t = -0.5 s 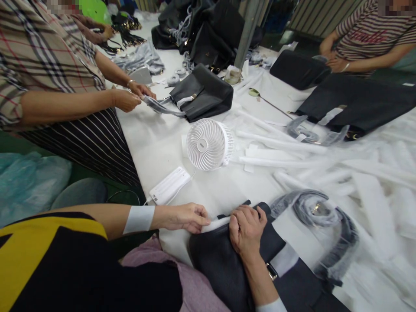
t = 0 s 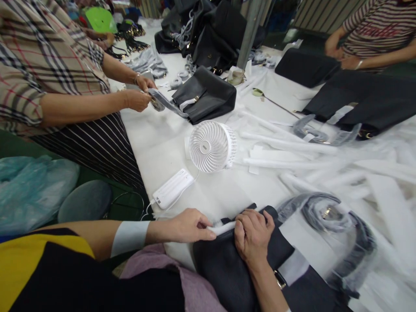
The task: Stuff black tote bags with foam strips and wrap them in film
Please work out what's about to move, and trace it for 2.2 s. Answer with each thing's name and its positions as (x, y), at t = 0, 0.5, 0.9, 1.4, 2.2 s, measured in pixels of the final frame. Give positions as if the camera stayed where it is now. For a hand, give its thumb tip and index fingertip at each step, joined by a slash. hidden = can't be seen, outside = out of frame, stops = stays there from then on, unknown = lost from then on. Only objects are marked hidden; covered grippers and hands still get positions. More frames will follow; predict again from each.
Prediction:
left hand: (213, 236)/(212, 238) (213, 235)/(212, 241) (208, 231)/(206, 234) (217, 252)/(216, 230) (214, 245)/(213, 227)

